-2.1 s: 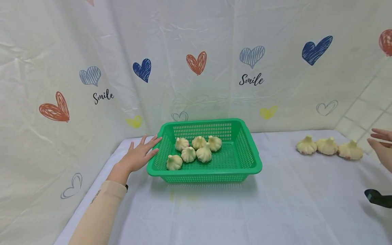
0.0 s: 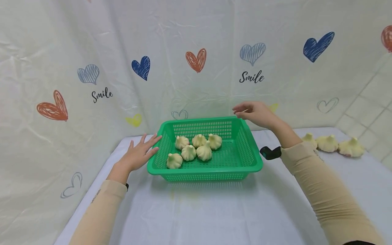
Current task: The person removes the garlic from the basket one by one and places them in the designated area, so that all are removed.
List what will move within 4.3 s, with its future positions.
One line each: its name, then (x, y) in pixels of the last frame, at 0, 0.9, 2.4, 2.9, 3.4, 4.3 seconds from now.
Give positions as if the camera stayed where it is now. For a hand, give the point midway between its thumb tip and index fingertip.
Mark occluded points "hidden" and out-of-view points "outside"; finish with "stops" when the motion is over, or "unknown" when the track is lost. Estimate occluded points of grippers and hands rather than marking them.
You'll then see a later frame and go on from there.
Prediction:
white garlic bulb: (214, 142) (214, 142) (215, 141) (215, 137) (218, 134) (229, 136)
right hand: (240, 112) (218, 131) (219, 140) (221, 134) (223, 133) (235, 135)

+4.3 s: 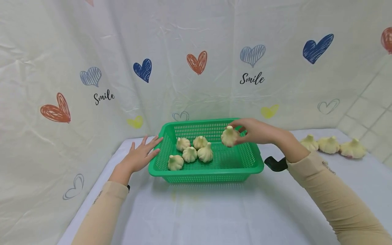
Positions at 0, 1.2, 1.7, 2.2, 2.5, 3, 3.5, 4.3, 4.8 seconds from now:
white garlic bulb: (230, 137) (269, 137) (285, 139) (297, 143) (304, 146) (312, 152) (316, 156) (317, 158) (320, 159)
right hand: (236, 136) (276, 138) (292, 140) (304, 143) (310, 146) (320, 151) (325, 155) (327, 157) unknown

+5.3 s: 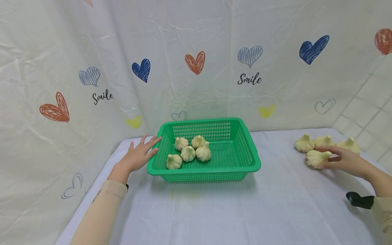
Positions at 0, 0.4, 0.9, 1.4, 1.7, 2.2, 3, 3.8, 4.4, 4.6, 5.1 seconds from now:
right hand: (322, 159) (330, 158) (332, 149) (316, 134) (299, 129) (266, 125) (228, 125) (212, 142) (209, 149) (209, 151) (207, 153)

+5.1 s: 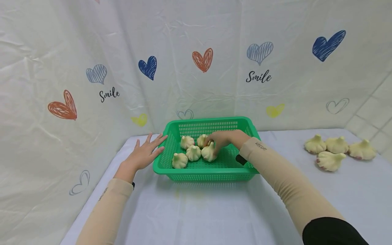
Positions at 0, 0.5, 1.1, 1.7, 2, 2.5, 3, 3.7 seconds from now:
white garlic bulb: (209, 152) (209, 153) (212, 149) (213, 142) (217, 138) (226, 133) (241, 131) (272, 133)
right hand: (213, 152) (214, 153) (216, 150) (218, 142) (222, 138) (230, 133) (246, 133) (278, 134)

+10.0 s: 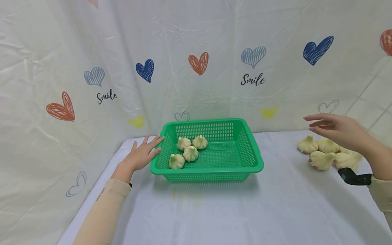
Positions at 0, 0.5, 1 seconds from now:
right hand: (314, 125) (283, 120) (257, 117)

